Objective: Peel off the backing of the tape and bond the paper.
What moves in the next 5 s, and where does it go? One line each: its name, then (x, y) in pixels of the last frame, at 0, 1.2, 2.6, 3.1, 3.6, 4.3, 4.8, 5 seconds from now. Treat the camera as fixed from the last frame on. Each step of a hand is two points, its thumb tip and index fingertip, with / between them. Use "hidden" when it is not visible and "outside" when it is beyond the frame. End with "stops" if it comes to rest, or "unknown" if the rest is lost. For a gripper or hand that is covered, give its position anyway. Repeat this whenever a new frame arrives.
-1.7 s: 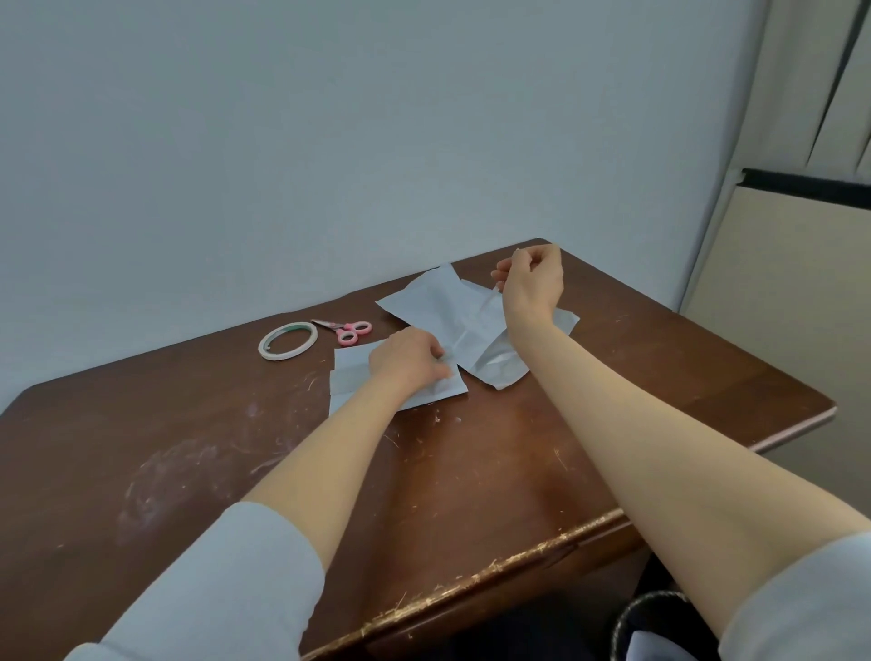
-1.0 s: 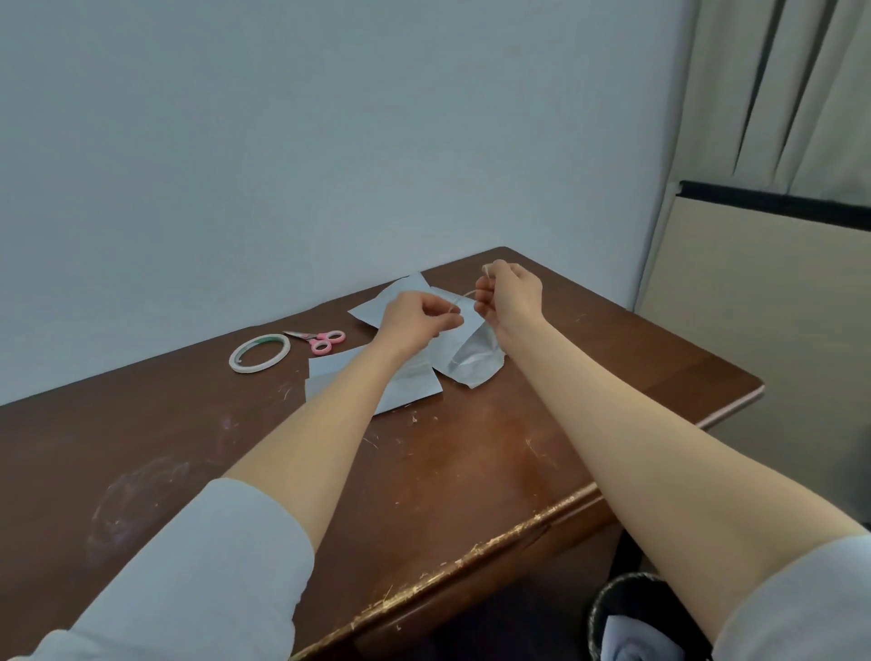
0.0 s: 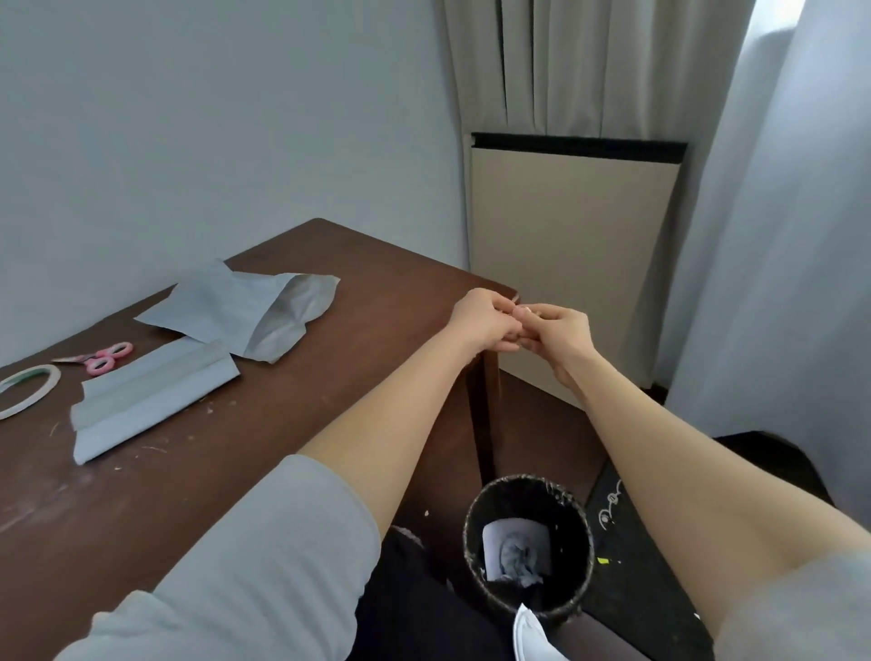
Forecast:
folded rectangular gray paper: (154, 394) (154, 394) (154, 394) (174, 385) (176, 388) (131, 414) stops
large crumpled gray paper bag: (238, 309) (238, 309) (247, 314) (259, 291) stops
left hand: (514, 334)/(518, 315) (510, 440)/(506, 431) (107, 337)/(119, 320) (77, 389)/(83, 392) (122, 382)/(82, 399) (64, 410)/(71, 407) (76, 448)/(90, 428) (92, 441)/(99, 427)
right hand: (513, 314)/(510, 318) (524, 463)/(532, 474) (211, 277)/(203, 271) (217, 323)/(204, 325) (205, 333)/(212, 328) (181, 368)/(178, 368) (191, 387)/(175, 380) (180, 380)/(179, 382)

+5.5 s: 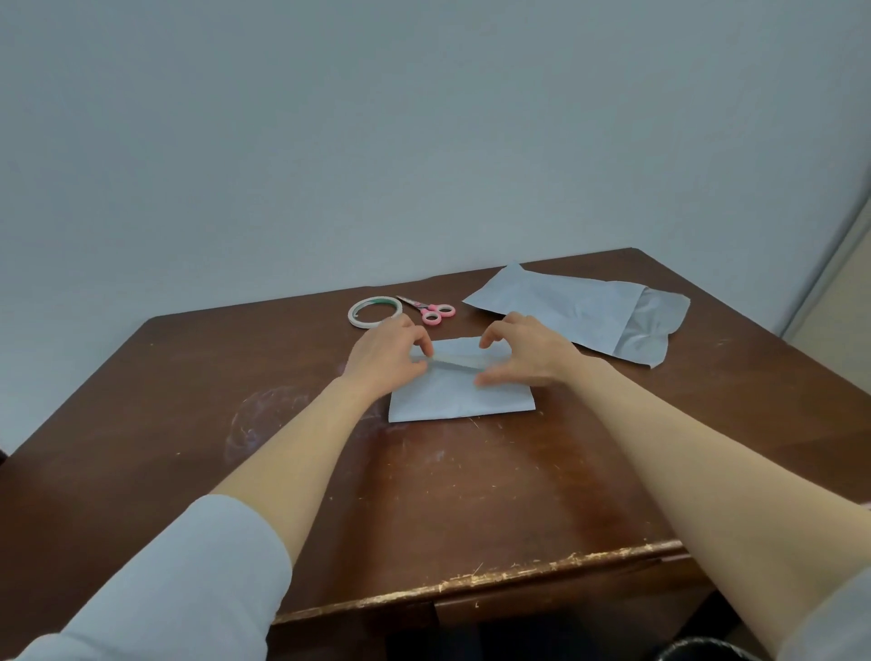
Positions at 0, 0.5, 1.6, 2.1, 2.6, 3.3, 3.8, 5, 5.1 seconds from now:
left hand: (423, 356)/(430, 349) (416, 340)/(407, 326) (397, 349)/(391, 339) (393, 354)/(390, 340) (385, 358)/(383, 340) (422, 357)/(422, 342) (442, 361)/(441, 335) (424, 364)/(424, 346) (418, 364)/(418, 347)
right hand: (477, 376)/(481, 346) (499, 335)/(492, 333) (506, 333)/(505, 331) (514, 332)/(519, 322) (514, 335)/(507, 319) (477, 348)/(471, 343) (453, 361)/(445, 339) (462, 359)/(457, 342) (467, 358)/(468, 340)

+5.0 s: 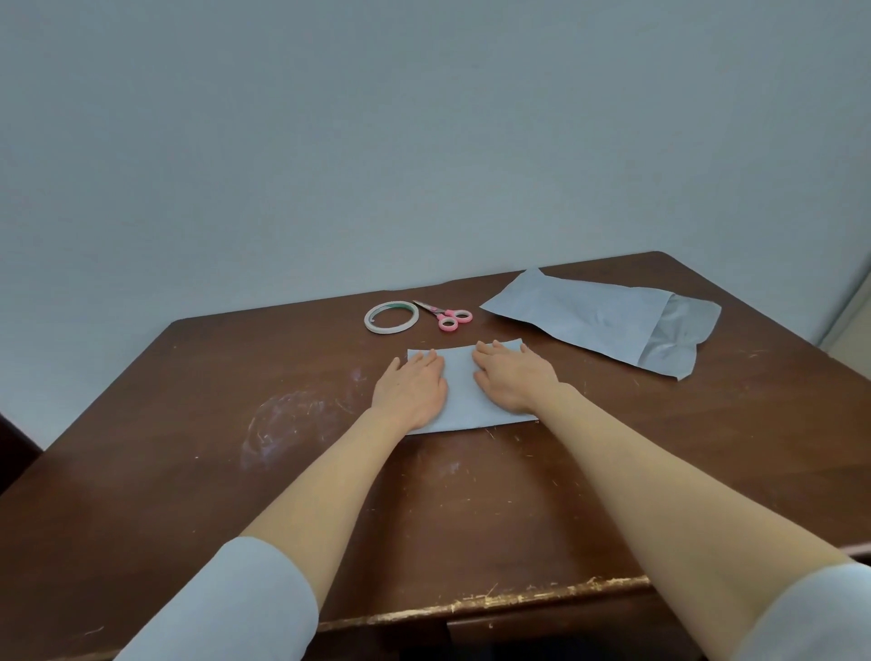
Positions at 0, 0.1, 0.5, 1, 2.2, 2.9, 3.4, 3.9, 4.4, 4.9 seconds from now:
left hand: (440, 372)/(440, 353) (434, 373)/(434, 355) (442, 364)/(437, 340) (441, 366)/(439, 340) (419, 367)/(417, 351) (412, 366)/(419, 373) (426, 367)/(428, 358) (441, 374)/(437, 353) (421, 378)/(405, 368) (442, 371)/(412, 367)
right hand: (478, 368)/(474, 350) (484, 367)/(485, 348) (473, 364)/(480, 335) (451, 368)/(443, 344) (488, 363)/(506, 342) (448, 371)/(443, 355) (498, 365)/(508, 350) (482, 369)/(503, 347) (511, 374)/(532, 366) (509, 371)/(528, 359)

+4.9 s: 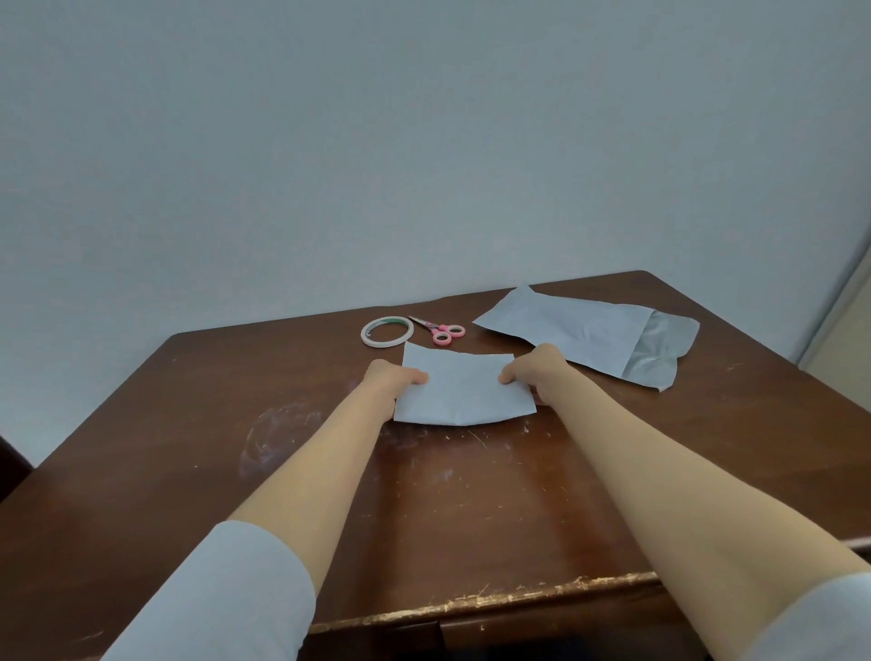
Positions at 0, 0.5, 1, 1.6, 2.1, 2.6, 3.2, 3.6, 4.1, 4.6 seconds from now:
folded rectangular gray paper: (461, 387) (440, 370) (440, 379) (443, 378) (439, 381) (441, 383) (441, 392) (448, 399) stops
left hand: (436, 382)/(407, 379) (399, 361)/(400, 362) (397, 354)/(401, 360) (399, 350)/(402, 355) (396, 352)/(399, 359) (399, 355)/(402, 361) (396, 366)/(405, 368) (471, 343)/(473, 330) (485, 343)/(485, 349) (482, 341)/(482, 350)
right hand: (499, 382)/(517, 371) (475, 347)/(482, 352) (483, 345)/(492, 350) (493, 341)/(493, 345) (492, 338)/(490, 343) (497, 341)/(495, 345) (489, 360)/(498, 352) (495, 366)/(499, 348) (498, 358)/(497, 348) (496, 347)/(490, 347)

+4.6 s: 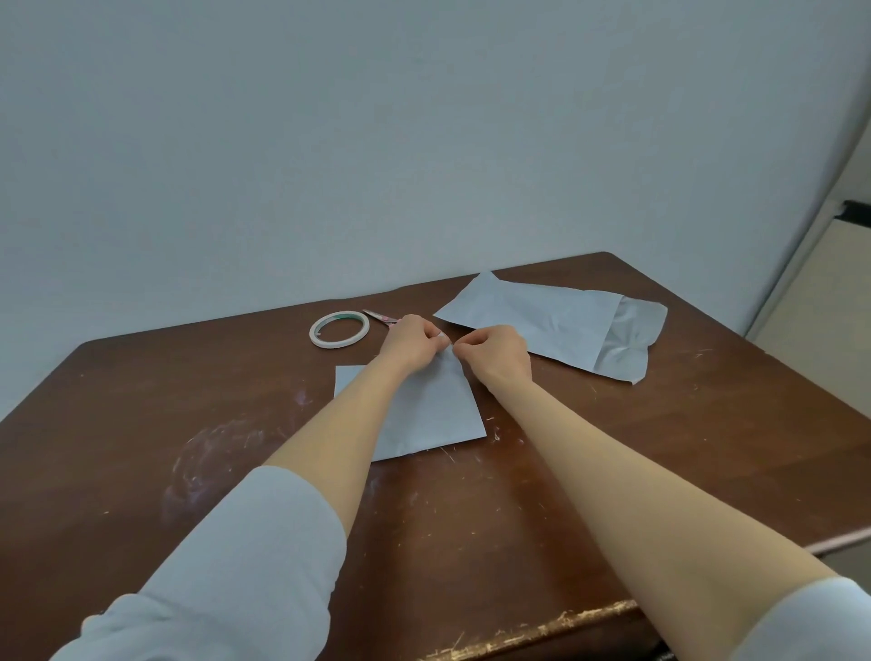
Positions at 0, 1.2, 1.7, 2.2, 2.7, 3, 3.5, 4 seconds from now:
left hand: (444, 338)/(445, 348) (359, 365)/(370, 340) (360, 401)/(359, 372) (341, 383)/(334, 385) (344, 378)/(340, 378) (337, 363)/(344, 365) (339, 364)/(333, 355) (347, 394)/(329, 391)
right hand: (460, 344)/(454, 345) (444, 341)/(434, 329) (418, 385)/(415, 366) (456, 364)/(458, 347) (461, 361)/(456, 351) (465, 359)/(458, 350) (458, 362)/(455, 349) (468, 371)/(467, 371)

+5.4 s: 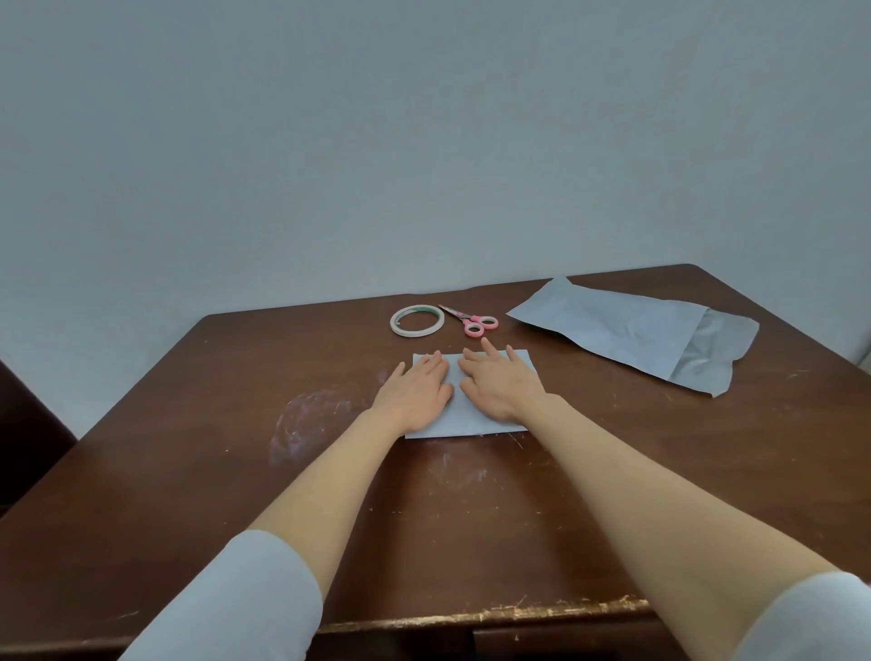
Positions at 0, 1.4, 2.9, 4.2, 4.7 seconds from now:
left hand: (444, 380)/(443, 354) (411, 375)/(419, 356) (424, 366)/(432, 345) (404, 369)/(391, 361) (426, 373)/(402, 371)
right hand: (464, 376)/(460, 356) (434, 378)/(430, 359) (472, 366)/(476, 337) (529, 364)/(543, 354) (491, 369)/(514, 359)

